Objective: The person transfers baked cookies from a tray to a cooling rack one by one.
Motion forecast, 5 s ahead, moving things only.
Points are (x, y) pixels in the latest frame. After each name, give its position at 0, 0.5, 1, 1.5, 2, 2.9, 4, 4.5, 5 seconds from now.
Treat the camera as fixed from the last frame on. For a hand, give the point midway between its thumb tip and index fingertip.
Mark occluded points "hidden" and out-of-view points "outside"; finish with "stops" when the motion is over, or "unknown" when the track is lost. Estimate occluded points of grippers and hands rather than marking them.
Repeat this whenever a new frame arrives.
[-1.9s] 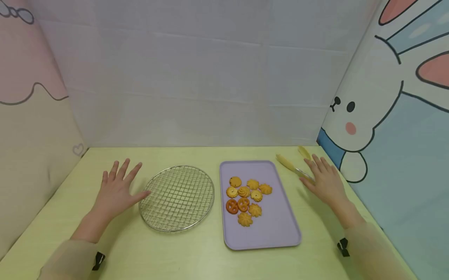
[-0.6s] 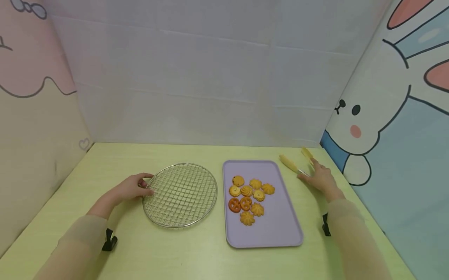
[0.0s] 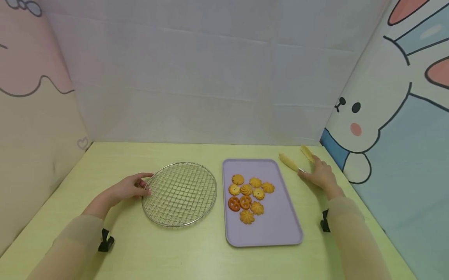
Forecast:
yellow-tipped metal tongs: (307, 166) (308, 162) (310, 159) (311, 158) (309, 158) (301, 172) (286, 201) (284, 207) (284, 206)
right hand: (306, 163) (306, 161) (307, 157) (308, 155) (304, 157) (292, 172) (278, 204) (276, 211) (275, 211)

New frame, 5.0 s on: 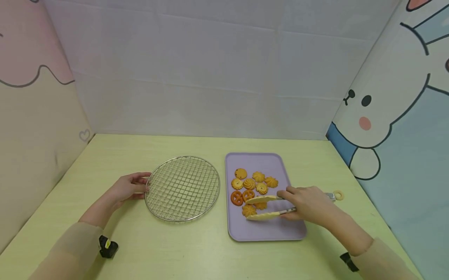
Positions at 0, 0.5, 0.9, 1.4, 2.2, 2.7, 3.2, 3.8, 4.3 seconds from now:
yellow-tipped metal tongs: (289, 204) (289, 206) (288, 206) (287, 203) (275, 184) (254, 170) (233, 163) (215, 162) (208, 161)
golden flower-shaped cookie: (249, 211) (248, 213) (248, 213) (248, 212) (235, 191) (216, 176) (198, 167) (182, 163) (179, 163)
right hand: (279, 208) (279, 210) (279, 210) (278, 208) (265, 189) (246, 174) (225, 165) (208, 163) (202, 164)

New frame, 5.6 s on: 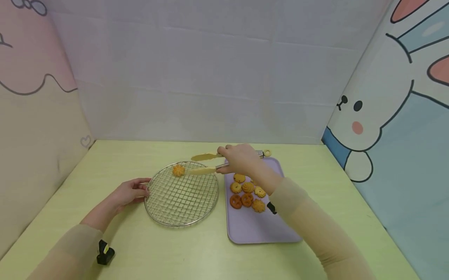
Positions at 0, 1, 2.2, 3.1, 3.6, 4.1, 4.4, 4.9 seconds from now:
yellow-tipped metal tongs: (224, 160) (275, 170) (297, 198) (296, 201) (296, 201) (297, 194) (294, 188) (279, 176)
golden flower-shaped cookie: (259, 206) (259, 206) (259, 206) (259, 206) (257, 205) (257, 200) (251, 193) (239, 179)
right hand: (217, 165) (268, 175) (288, 203) (287, 205) (287, 204) (287, 198) (283, 192) (271, 180)

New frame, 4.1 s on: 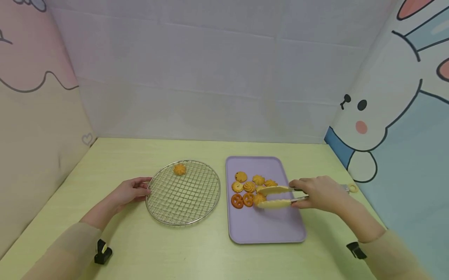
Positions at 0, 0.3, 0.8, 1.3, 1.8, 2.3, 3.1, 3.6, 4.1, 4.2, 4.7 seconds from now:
yellow-tipped metal tongs: (300, 194) (297, 188) (282, 176) (262, 170) (244, 168) (231, 168) (225, 167) (226, 168) (232, 164) (235, 163) (246, 164)
golden flower-shaped cookie: (260, 200) (254, 193) (242, 179) (222, 171) (207, 170) (198, 170) stops
right hand: (290, 198) (286, 192) (274, 181) (254, 173) (236, 172) (224, 170) (218, 169) (220, 171) (225, 166) (227, 165) (238, 165)

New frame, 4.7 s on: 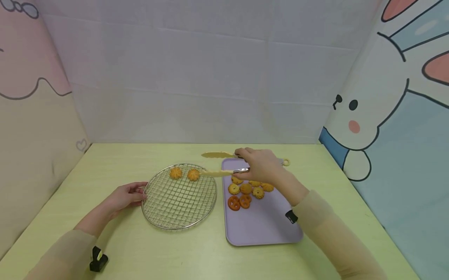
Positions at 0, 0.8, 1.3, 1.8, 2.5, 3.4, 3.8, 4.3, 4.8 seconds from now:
yellow-tipped metal tongs: (242, 164) (262, 167) (270, 180) (273, 193) (270, 195) (270, 194) (270, 193) (266, 188) (258, 182)
brown pretzel-shaped cookie: (234, 203) (234, 203) (234, 203) (234, 203) (234, 203) (234, 202) (234, 199) (228, 191) (221, 185)
right hand: (234, 166) (254, 170) (261, 183) (264, 195) (262, 198) (262, 198) (262, 195) (259, 190) (250, 185)

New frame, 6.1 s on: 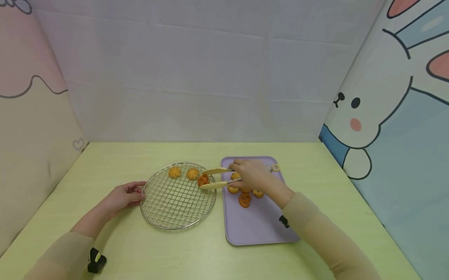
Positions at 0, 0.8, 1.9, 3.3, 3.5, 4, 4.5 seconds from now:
yellow-tipped metal tongs: (235, 175) (241, 177) (269, 180) (283, 196) stops
right hand: (228, 177) (234, 179) (261, 185) (274, 198) stops

